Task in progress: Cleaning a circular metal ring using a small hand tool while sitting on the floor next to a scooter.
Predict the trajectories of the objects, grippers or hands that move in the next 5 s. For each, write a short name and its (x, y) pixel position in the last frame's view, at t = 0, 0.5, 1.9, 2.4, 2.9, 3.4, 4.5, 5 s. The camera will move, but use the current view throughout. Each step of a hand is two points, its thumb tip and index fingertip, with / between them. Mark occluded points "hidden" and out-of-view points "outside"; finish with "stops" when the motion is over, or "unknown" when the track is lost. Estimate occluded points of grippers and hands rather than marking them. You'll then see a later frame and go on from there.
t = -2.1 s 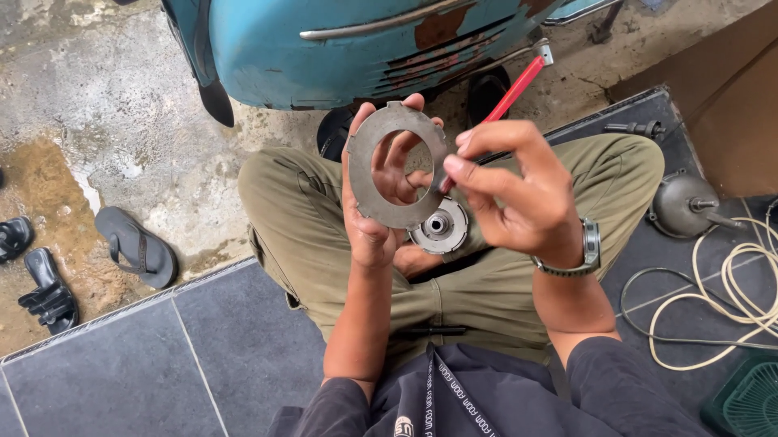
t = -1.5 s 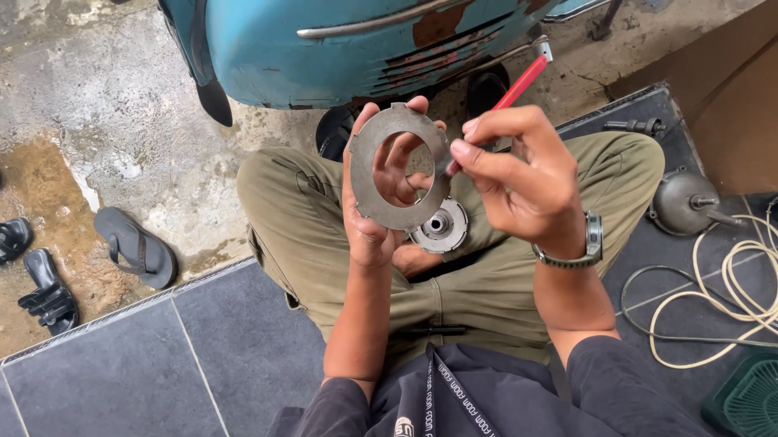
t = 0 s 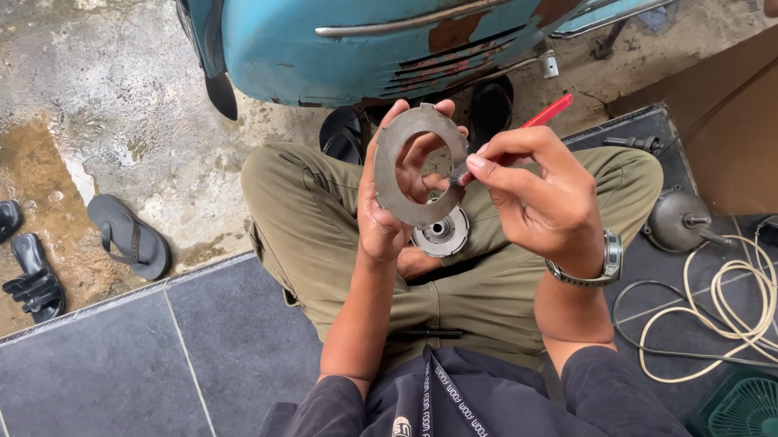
flat metal clutch ring: (421, 165) (426, 167) (454, 186) (464, 192) stops
left hand: (376, 228)/(401, 99) (379, 226)/(412, 100) (426, 244)/(456, 126) (440, 256)/(465, 133) (440, 254)/(460, 139) (449, 250)/(464, 135) (457, 255)/(473, 139) (451, 255)/(470, 138)
right hand: (484, 163)/(468, 164) (489, 146)/(471, 146) (491, 139)/(485, 131) (490, 144)/(490, 135) (491, 141)/(491, 130) (487, 144)/(487, 134) (490, 145)/(492, 134) (492, 142)/(495, 129)

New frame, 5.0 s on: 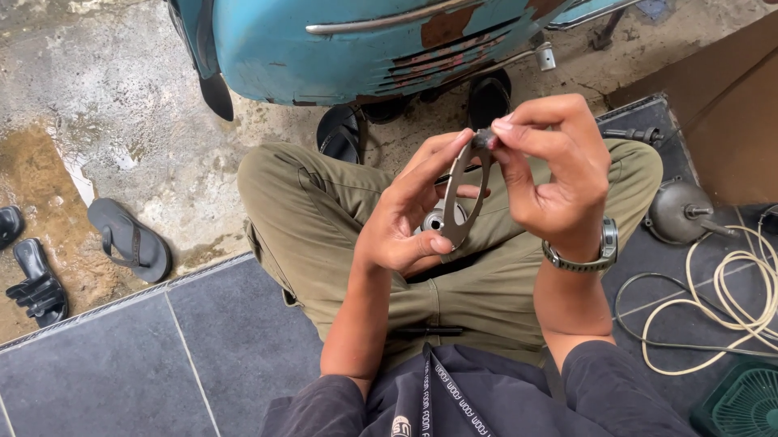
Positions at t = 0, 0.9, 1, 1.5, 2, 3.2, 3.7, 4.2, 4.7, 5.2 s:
red-handled toothbrush: (512, 136) (506, 131) (510, 122) (507, 125) (504, 115) (501, 126) (509, 111) (509, 124) (521, 107) (514, 124)
left hand: (448, 252)/(467, 134) (463, 248)/(476, 134) (455, 248)/(473, 133) (460, 241)/(474, 131) (453, 238)/(468, 130) (457, 212)/(475, 123) (453, 209)/(475, 127) (445, 198)/(476, 127) (438, 198)/(478, 131) (438, 195)/(481, 129)
right hand: (489, 138)/(492, 125) (484, 150)/(484, 143) (489, 136)/(489, 129) (482, 145)/(479, 136) (486, 132)/(482, 123) (473, 154)/(470, 145) (487, 131)/(483, 122) (477, 152)/(472, 146) (493, 130)/(486, 121) (474, 153)/(472, 144)

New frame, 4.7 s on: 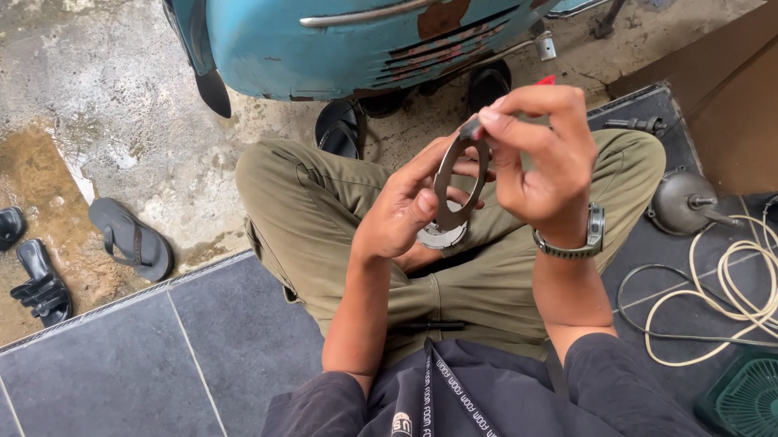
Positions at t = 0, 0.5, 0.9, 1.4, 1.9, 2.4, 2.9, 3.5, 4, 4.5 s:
red-handled toothbrush: (512, 104) (505, 122) (503, 120) (514, 111) (502, 122) (512, 112) (506, 122) (503, 123) (513, 117) (503, 129)
right hand: (484, 128)/(478, 119) (466, 151)/(464, 142) (466, 147)/(463, 136) (482, 134)/(476, 124) (462, 150)/(461, 141) (490, 120)/(482, 109) (465, 149)/(465, 136) (462, 154)/(461, 142) (479, 138)/(470, 134) (467, 160)/(451, 157)

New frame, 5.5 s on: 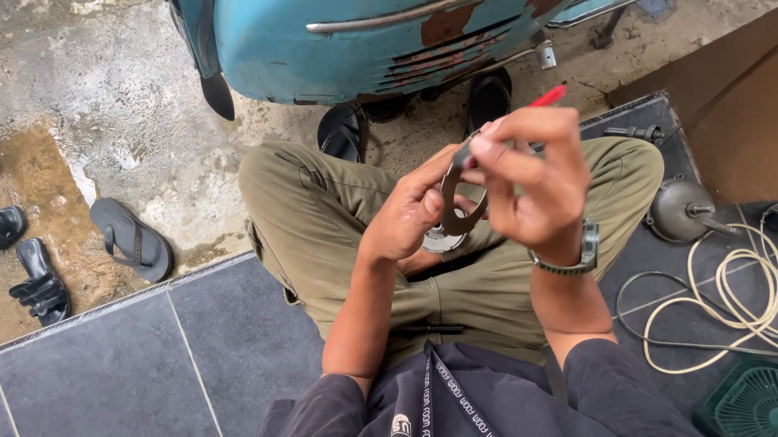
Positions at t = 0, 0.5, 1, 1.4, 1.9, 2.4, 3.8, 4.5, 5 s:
left hand: (437, 196)/(478, 142) (435, 196)/(477, 141) (440, 196)/(482, 141) (442, 193)/(482, 136) (436, 193)/(475, 133) (448, 197)/(486, 140) (443, 213)/(489, 162) (431, 199)/(479, 162) (435, 196)/(484, 159)
right hand: (480, 147)/(468, 141) (477, 148)/(465, 143) (480, 150)/(471, 138) (470, 162)/(460, 152) (478, 146)/(468, 136) (483, 147)/(475, 131) (480, 151)/(471, 135) (472, 158)/(470, 136) (480, 146)/(471, 131)

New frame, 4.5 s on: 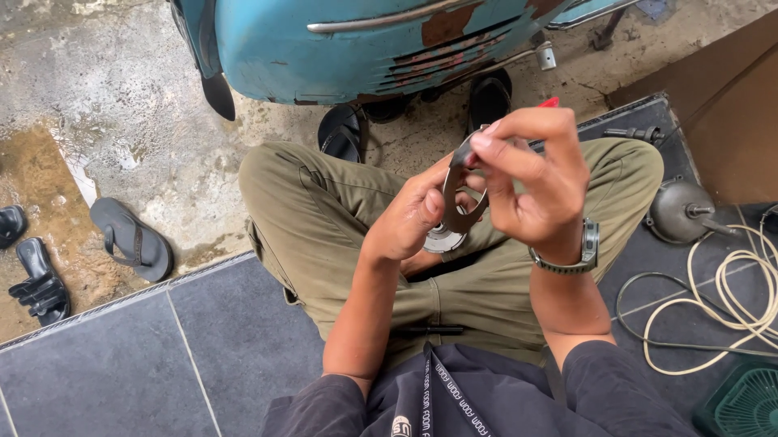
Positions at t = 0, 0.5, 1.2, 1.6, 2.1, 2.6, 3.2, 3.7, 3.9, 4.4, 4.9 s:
flat metal clutch ring: (468, 181) (467, 183) (469, 184) (470, 183) (470, 179) (470, 176) (464, 171) (458, 160) stops
red-handled toothbrush: (512, 129) (512, 125) (509, 134) (509, 134) (509, 141) (512, 133) (504, 127) (490, 139) (493, 126) stops
left hand: (431, 200)/(479, 162) (435, 196)/(484, 159) (441, 196)/(492, 162) (443, 199)/(490, 162) (445, 198)/(488, 153) (447, 197)/(490, 148) (439, 188)/(483, 156) (433, 172)/(484, 148) (433, 177)/(480, 147) stops
right hand: (472, 159)/(471, 137) (480, 147)/(472, 132) (485, 145)/(475, 128) (481, 149)/(477, 130) (473, 154)/(471, 135) (476, 146)/(478, 125) (474, 137)/(470, 118) (458, 148)/(453, 132) (464, 135)/(457, 115) (459, 136)/(452, 120) (464, 139)/(460, 122)

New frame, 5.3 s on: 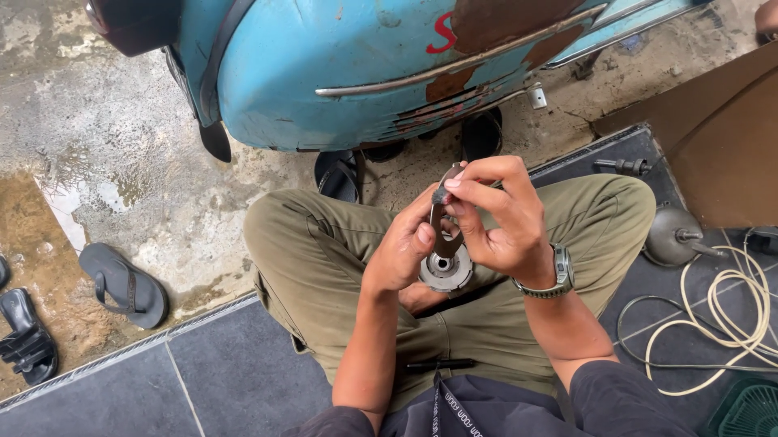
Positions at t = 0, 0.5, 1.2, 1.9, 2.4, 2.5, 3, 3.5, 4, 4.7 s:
red-handled toothbrush: (481, 191) (490, 179) (489, 176) (488, 178) (481, 198) (484, 192) (489, 183) (479, 195) (478, 190) (485, 182)
left hand: (427, 230)/(470, 188) (427, 237)/(468, 190) (424, 235)/(466, 193) (432, 229)/(472, 196) (437, 218)/(474, 203) (436, 222)/(473, 203) (433, 227)/(473, 199) (429, 219)/(472, 198) (433, 215)/(473, 180) (423, 223)/(463, 192)
right hand: (451, 198)/(445, 181) (463, 185)/(459, 171) (464, 180)/(458, 166) (460, 183)/(455, 169) (453, 205)/(444, 190) (455, 201)/(446, 184) (460, 189)/(454, 173) (449, 204)/(440, 188) (447, 203)/(436, 189) (455, 192)/(450, 177)

